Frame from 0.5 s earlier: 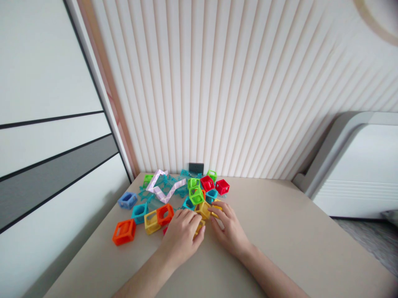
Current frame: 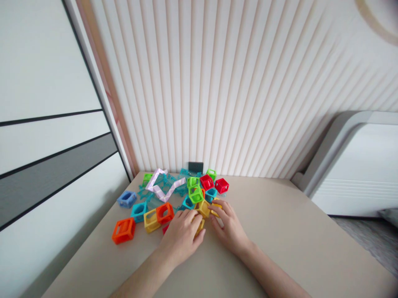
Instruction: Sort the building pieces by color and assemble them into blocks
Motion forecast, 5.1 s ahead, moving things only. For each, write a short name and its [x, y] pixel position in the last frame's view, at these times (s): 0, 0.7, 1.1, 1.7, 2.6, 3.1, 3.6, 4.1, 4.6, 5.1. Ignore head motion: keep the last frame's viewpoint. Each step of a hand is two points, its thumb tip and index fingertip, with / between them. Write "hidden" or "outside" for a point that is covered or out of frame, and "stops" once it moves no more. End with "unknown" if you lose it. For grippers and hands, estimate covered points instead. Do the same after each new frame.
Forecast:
red hollow building cube: [165, 229] [165, 229] [175, 234] [209, 229] [223, 241] [225, 245] [223, 241] [217, 236] [207, 225] [208, 224]
red hollow building cube: [221, 185] [221, 185] [221, 185] [221, 185] [221, 185] [225, 185] [243, 188] [220, 213] [206, 203] [207, 204]
left hand: [201, 227]/[204, 219] [171, 203]/[165, 215] [172, 242]/[172, 230] [199, 229]/[199, 222] [218, 250]/[213, 220] [224, 257]/[221, 225] [220, 246]/[217, 217] [216, 234]/[208, 201] [205, 216]/[200, 198] [204, 212]/[203, 202]
right hand: [213, 215]/[207, 208] [213, 216]/[206, 210] [204, 238]/[197, 228] [207, 237]/[203, 218] [226, 191]/[229, 181] [225, 187]/[227, 180] [248, 188]/[237, 185] [229, 205]/[216, 195] [214, 216]/[206, 203] [214, 213]/[206, 204]

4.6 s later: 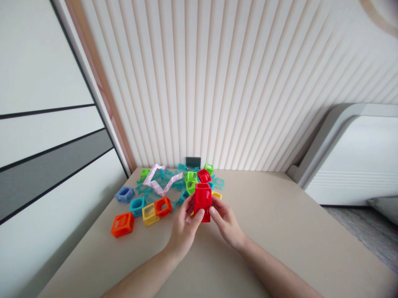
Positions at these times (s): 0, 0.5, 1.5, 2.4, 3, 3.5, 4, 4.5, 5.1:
left hand: [202, 208]/[198, 192] [201, 205]/[201, 195] [196, 202]/[197, 199] [194, 201]/[197, 193] [198, 201]/[204, 199] [198, 204]/[202, 198] [199, 204]/[200, 198] [202, 208]/[201, 200] [198, 204]/[200, 199]
right hand: [210, 208]/[203, 196] [211, 205]/[204, 197] [214, 201]/[206, 211] [211, 205]/[205, 196] [213, 200]/[206, 204] [213, 200]/[210, 208] [212, 203]/[203, 201] [211, 208]/[204, 200] [212, 188]/[211, 179]

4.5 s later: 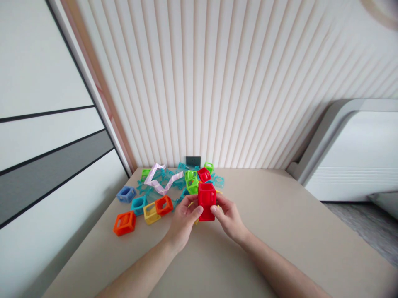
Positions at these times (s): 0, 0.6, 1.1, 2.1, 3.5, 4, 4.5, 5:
red hollow building cube: [206, 213] [204, 213] [207, 219] [207, 220] [212, 221] [214, 223] [211, 228] [213, 234]
red hollow building cube: [207, 195] [204, 195] [208, 199] [210, 200] [213, 204] [213, 206] [214, 209] [216, 212]
red hollow building cube: [204, 175] [204, 175] [205, 175] [222, 170] [213, 186] [214, 188] [218, 190] [220, 192]
left hand: [202, 206]/[201, 197] [198, 202]/[201, 197] [202, 206]/[204, 201] [203, 206]/[205, 202] [209, 210]/[207, 205] [209, 211]/[208, 207] [207, 211]/[210, 207] [207, 216]/[213, 214]
right hand: [212, 205]/[204, 198] [212, 186]/[212, 177] [203, 179]/[205, 178] [227, 170]/[218, 170] [220, 195]/[212, 193] [220, 196]/[212, 195] [225, 194]/[212, 199] [228, 198]/[212, 201]

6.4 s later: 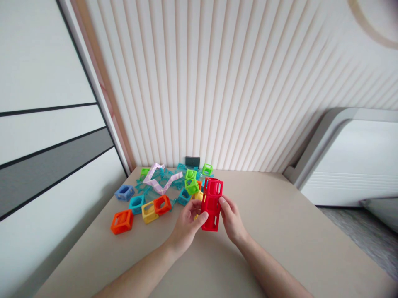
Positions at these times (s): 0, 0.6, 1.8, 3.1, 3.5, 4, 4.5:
red hollow building cube: [211, 223] [211, 223] [203, 210] [267, 176] [265, 171] stops
red hollow building cube: [212, 205] [212, 207] [204, 198] [271, 171] [269, 166] stops
red hollow building cube: [214, 188] [215, 191] [207, 183] [275, 164] [273, 160] stops
left hand: [207, 212]/[206, 206] [209, 214]/[207, 206] [203, 207]/[196, 198] [204, 221]/[213, 218] [203, 220]/[212, 218] [203, 220]/[211, 218] [206, 222]/[214, 220]
right hand: [219, 197]/[211, 195] [218, 197]/[213, 193] [203, 217]/[208, 193] [262, 177]/[269, 174] [261, 172]/[266, 171] [261, 173]/[273, 169] [223, 198]/[219, 191]

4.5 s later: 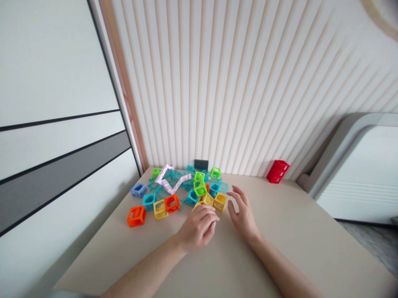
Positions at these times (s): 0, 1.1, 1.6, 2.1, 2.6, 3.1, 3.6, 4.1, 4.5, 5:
green hollow building cube: [200, 189] [200, 189] [202, 188] [218, 183] [201, 197] [204, 202] stops
green hollow building cube: [215, 173] [215, 173] [215, 173] [215, 173] [215, 173] [215, 171] [222, 171] [227, 174] [218, 175] [226, 194]
left hand: [213, 223]/[221, 222] [204, 208]/[209, 204] [204, 212]/[209, 208] [205, 211]/[209, 205] [201, 202]/[198, 188] [204, 206]/[202, 193] [205, 207]/[203, 194] [203, 202]/[200, 191] [200, 199]/[198, 191] [202, 200]/[201, 193]
right hand: [230, 202]/[226, 195] [212, 196]/[208, 185] [207, 195]/[202, 188] [222, 186]/[223, 183] [209, 197]/[204, 187] [210, 173]/[213, 167] [220, 171]/[223, 164] [222, 174]/[226, 166] [217, 177]/[219, 167] [231, 196]/[231, 180]

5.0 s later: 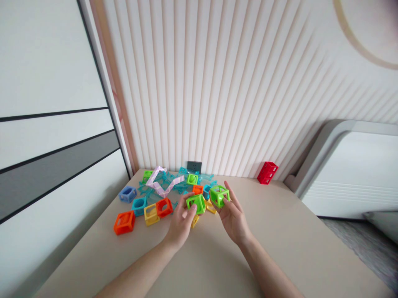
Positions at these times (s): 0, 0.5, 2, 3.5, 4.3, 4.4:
green hollow building cube: [196, 204] [199, 207] [192, 206] [203, 202] stops
green hollow building cube: [220, 196] [219, 205] [207, 207] [208, 218] stops
left hand: [195, 203]/[195, 196] [198, 204]/[201, 201] [202, 211]/[194, 195] [204, 214]/[201, 202] stops
right hand: [224, 198]/[224, 182] [222, 204]/[219, 192] [219, 206]/[214, 196] [210, 213]/[206, 202] [211, 209]/[206, 203] [211, 209]/[206, 203]

